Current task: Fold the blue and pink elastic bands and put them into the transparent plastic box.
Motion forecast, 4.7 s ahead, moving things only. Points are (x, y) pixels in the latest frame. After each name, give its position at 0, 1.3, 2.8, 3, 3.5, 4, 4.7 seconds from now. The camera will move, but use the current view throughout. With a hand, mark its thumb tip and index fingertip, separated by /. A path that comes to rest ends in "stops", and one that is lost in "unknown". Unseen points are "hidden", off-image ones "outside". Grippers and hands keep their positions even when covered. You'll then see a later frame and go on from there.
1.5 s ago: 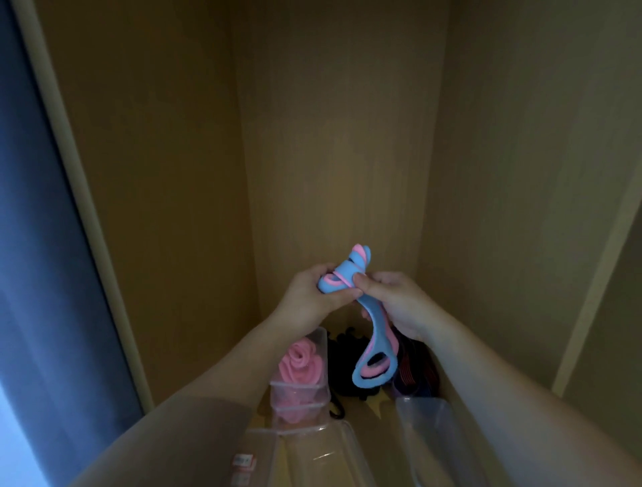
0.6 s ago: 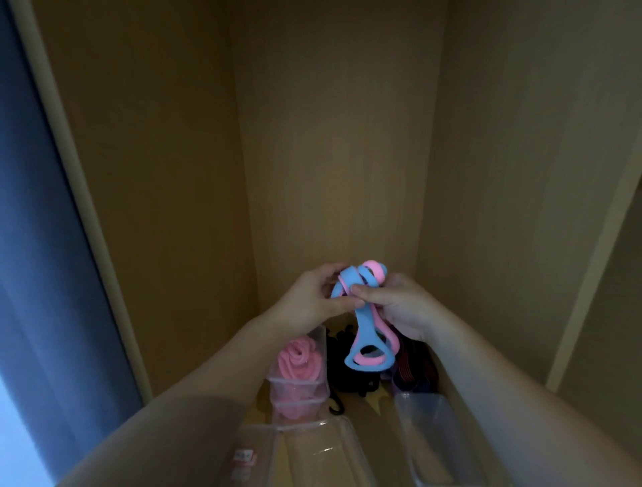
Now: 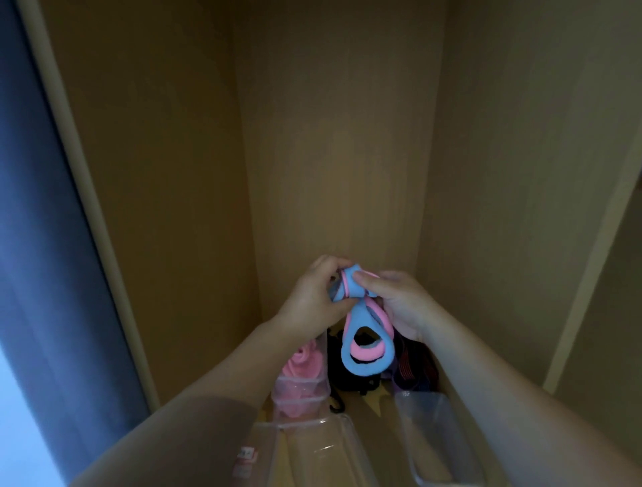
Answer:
blue and pink elastic bands: (364, 316) (344, 306) (338, 375) (338, 425) (343, 454) (342, 473) (350, 470)
left hand: (356, 295)/(353, 263) (349, 314)/(340, 288) (340, 371)/(336, 364) (344, 419)/(336, 411) (344, 450)/(330, 453) (337, 463)/(337, 442) (333, 463)/(334, 443)
right hand: (349, 276)/(348, 287) (346, 312)/(341, 300) (352, 396)/(346, 361) (351, 443)/(338, 412) (348, 478)/(337, 447) (345, 486)/(339, 472) (367, 451)/(354, 439)

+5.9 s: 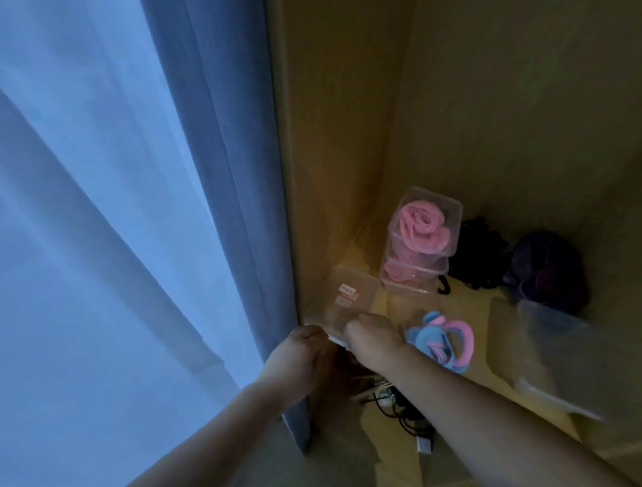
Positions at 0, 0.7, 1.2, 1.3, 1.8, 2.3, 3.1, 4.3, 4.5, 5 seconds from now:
blue and pink elastic bands: (441, 342) (441, 342) (441, 342) (441, 342) (441, 342) (441, 342) (441, 342) (441, 342) (441, 342) (456, 343)
transparent plastic box: (433, 346) (433, 346) (433, 346) (433, 346) (433, 346) (433, 346) (433, 346) (433, 346) (433, 346) (445, 352)
transparent lid with label: (342, 303) (343, 299) (346, 296) (346, 295) (348, 295) (384, 320) (452, 344) (438, 344) stops
left hand: (323, 350)/(330, 354) (316, 340)/(328, 335) (326, 325)/(334, 308) (326, 322)/(334, 305) (322, 309)/(329, 304) (341, 319)/(350, 310) (417, 338)/(426, 337) unknown
right hand: (350, 339)/(351, 336) (359, 326)/(351, 323) (358, 322)/(361, 320) (357, 321)/(361, 319) (364, 328)/(369, 330) (414, 370)/(407, 366) (471, 333)/(468, 329) (463, 325)/(461, 311) (461, 334)/(460, 316) (456, 329)/(462, 302)

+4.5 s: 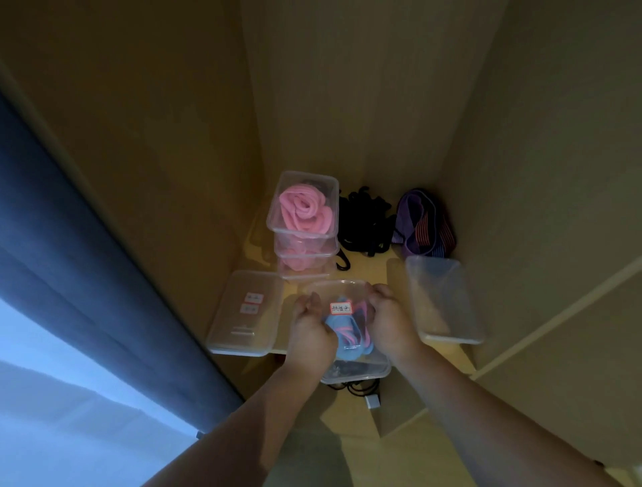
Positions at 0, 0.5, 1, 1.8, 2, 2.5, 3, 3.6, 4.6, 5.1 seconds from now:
blue and pink elastic bands: (349, 331) (349, 327) (341, 331) (353, 328) (373, 292) (317, 181) (307, 174) (300, 176) (274, 151) (273, 135)
transparent plastic box: (348, 336) (347, 334) (341, 331) (356, 328) (373, 290) (318, 183) (305, 176) (301, 179) (278, 152) (276, 136)
transparent lid with label: (344, 324) (346, 325) (343, 320) (361, 316) (381, 278) (327, 174) (306, 173) (303, 171) (278, 145) (276, 129)
stack of clear boxes with pink bands: (305, 224) (305, 224) (305, 224) (305, 224) (305, 224) (305, 224) (305, 224) (300, 235) (270, 198) (269, 178)
left hand: (321, 306)/(314, 296) (338, 308)/(323, 278) (342, 336)/(334, 291) (330, 328)/(340, 332) (353, 287)/(363, 279) (292, 176)/(307, 185) (274, 180)/(283, 176) (288, 219)/(306, 238) (272, 176)/(266, 219) (280, 160)/(275, 191)
right hand: (363, 307)/(360, 289) (357, 304)/(358, 275) (348, 314)/(357, 283) (387, 319)/(370, 310) (409, 275)/(393, 268) (349, 173)/(334, 175) (323, 164)/(313, 169) (308, 178)/(312, 160) (282, 155)/(275, 152) (281, 136)/(272, 127)

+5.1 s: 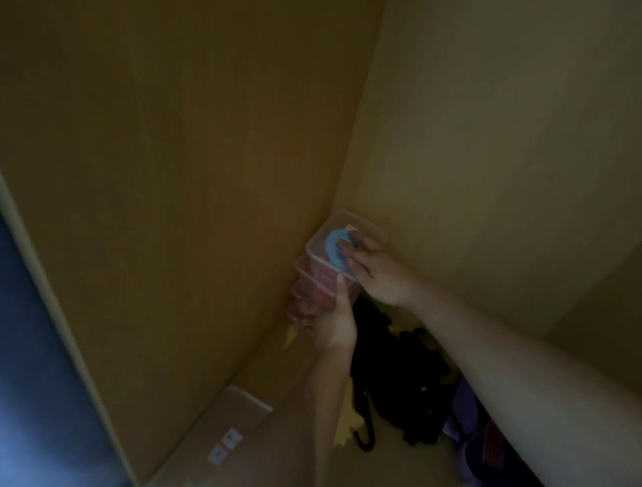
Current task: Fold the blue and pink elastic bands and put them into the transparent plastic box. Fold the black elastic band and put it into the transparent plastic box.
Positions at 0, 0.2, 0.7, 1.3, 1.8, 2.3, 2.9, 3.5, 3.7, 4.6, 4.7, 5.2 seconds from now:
left hand: (337, 278)/(318, 299) (338, 269)/(297, 294) unknown
right hand: (348, 258)/(341, 241) (344, 250)/(335, 235) (347, 249)/(338, 238) (392, 330)/(388, 312) outside outside outside outside outside outside outside/(383, 484) (352, 404)/(366, 443)

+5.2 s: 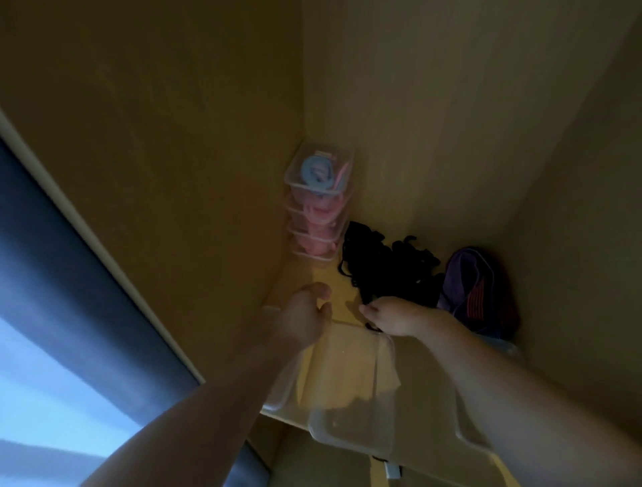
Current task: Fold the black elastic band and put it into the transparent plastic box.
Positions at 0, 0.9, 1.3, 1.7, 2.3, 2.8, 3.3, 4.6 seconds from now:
black elastic band with hooks: (386, 279) (392, 228) (410, 180) (432, 177) (445, 106) (482, 66) (458, 46) (401, 132)
left hand: (326, 306)/(326, 300) (394, 190)/(393, 169) (425, 117)/(422, 102) (417, 88)/(410, 65) outside outside outside (416, 116)/(405, 134)
right hand: (358, 301)/(376, 327) (405, 159)/(400, 155) (435, 75)/(429, 70) (410, 118)/(401, 110) (432, 41)/(446, 2) (434, 6)/outside (459, 71)/(452, 89) (407, 147)/(405, 129)

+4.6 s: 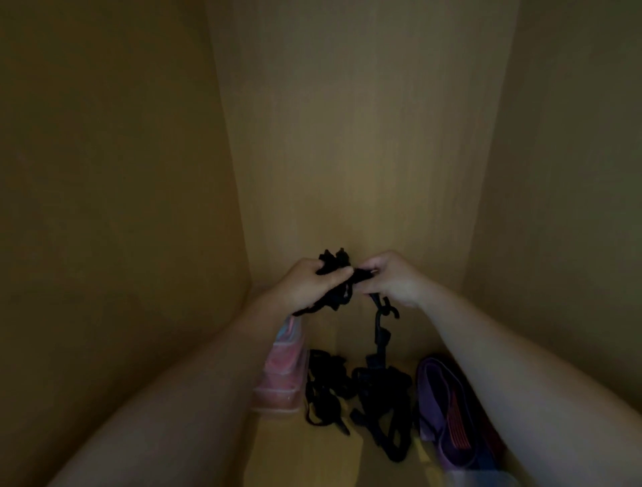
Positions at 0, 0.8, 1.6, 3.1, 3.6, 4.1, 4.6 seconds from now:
black elastic band with hooks: (341, 280) (337, 283) (343, 286) (386, 263) (393, 273) (387, 278) (364, 269)
left hand: (351, 268)/(345, 283) (340, 271)/(341, 274) (343, 277)/(345, 282) (326, 228)/(321, 233) (334, 240)/(336, 243) (342, 252)/(341, 254) (322, 228)/(317, 229)
right hand: (350, 291)/(344, 277) (365, 331)/(355, 297) (371, 283)/(373, 302) (355, 251)/(354, 246) (357, 230)/(359, 246) (361, 237)/(359, 256) (347, 279)/(337, 267)

